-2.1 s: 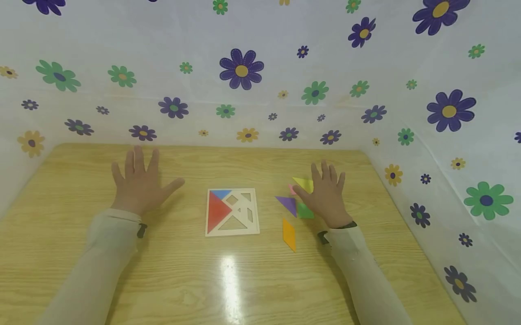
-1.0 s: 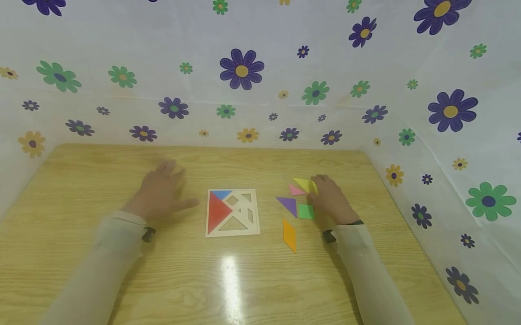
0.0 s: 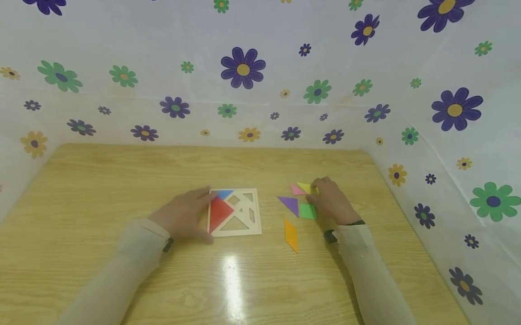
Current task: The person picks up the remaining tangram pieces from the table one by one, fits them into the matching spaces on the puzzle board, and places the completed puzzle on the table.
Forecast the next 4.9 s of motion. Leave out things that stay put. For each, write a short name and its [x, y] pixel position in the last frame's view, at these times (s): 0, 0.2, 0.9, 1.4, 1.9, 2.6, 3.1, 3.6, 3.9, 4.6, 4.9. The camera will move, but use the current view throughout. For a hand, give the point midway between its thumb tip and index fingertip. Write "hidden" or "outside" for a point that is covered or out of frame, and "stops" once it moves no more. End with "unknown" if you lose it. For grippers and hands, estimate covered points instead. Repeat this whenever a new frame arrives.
large yellow tangram triangle: [307, 188] [307, 189] [309, 190] [311, 191] [314, 196] [309, 185] [301, 194] [296, 197] [295, 195] [292, 194] [288, 197]
right hand: [310, 193] [310, 193] [314, 194] [314, 194] [317, 189] [305, 185] [301, 184] [301, 189] [301, 191] [297, 184] [292, 187]

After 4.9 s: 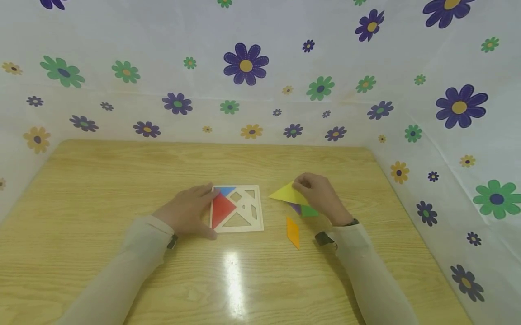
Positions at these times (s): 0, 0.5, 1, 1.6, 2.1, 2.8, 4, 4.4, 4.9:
large yellow tangram triangle: [290, 194] [278, 200] [256, 207] [244, 215] [238, 221] stops
right hand: [294, 184] [282, 188] [260, 194] [248, 203] [242, 207] [245, 211] [254, 209] [278, 188] [297, 188]

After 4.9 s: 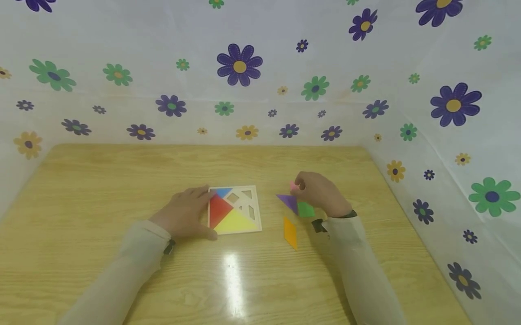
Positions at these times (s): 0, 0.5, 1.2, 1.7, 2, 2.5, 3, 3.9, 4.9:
orange tangram parallelogram: [291, 233] [291, 233] [291, 236] [290, 231] [287, 223] [285, 222] [286, 222] [283, 204] [282, 203]
right hand: [293, 189] [295, 190] [295, 222] [290, 218] [285, 207] [285, 219] [286, 221] [283, 202] [282, 204]

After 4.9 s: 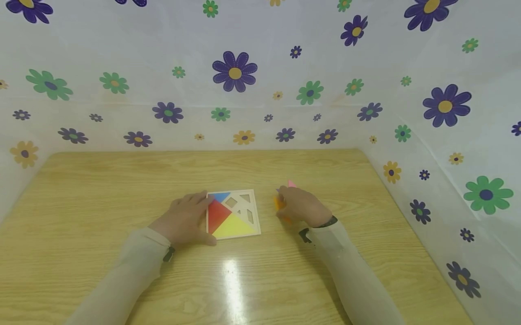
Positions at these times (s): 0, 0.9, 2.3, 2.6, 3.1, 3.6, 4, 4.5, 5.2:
orange tangram parallelogram: [280, 207] [279, 201] [277, 200] [275, 200] [273, 198] [269, 200] [266, 201] [261, 204] [251, 215]
right hand: [280, 207] [283, 204] [277, 198] [274, 196] [272, 193] [270, 195] [267, 193] [262, 196] [252, 207]

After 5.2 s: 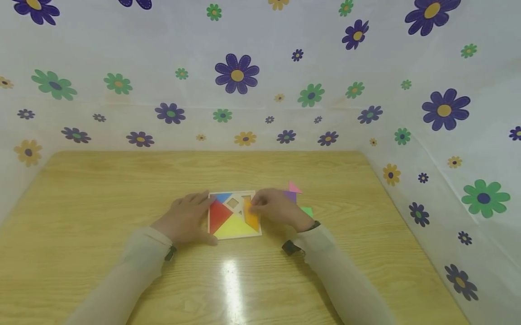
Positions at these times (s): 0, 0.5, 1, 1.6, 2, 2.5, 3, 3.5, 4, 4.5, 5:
purple tangram triangle: hidden hidden hidden hidden [287, 198] [288, 197] [287, 194] [286, 194] [285, 194] [279, 194] [281, 189]
right hand: [253, 207] [253, 210] [254, 211] [278, 193] [291, 188] [294, 190] [292, 196] [292, 199] [288, 196] [283, 199] [289, 200]

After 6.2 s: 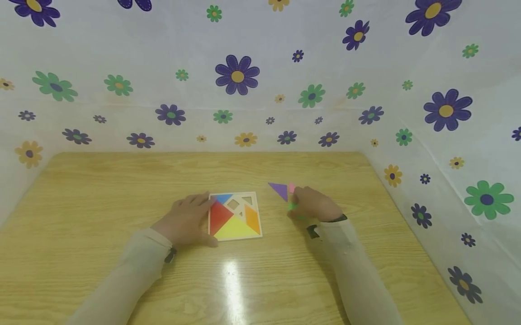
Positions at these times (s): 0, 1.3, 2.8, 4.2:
green tangram square: [295, 210] [282, 204] [254, 182] [234, 205]
right hand: [293, 209] [284, 205] [261, 185] [241, 202]

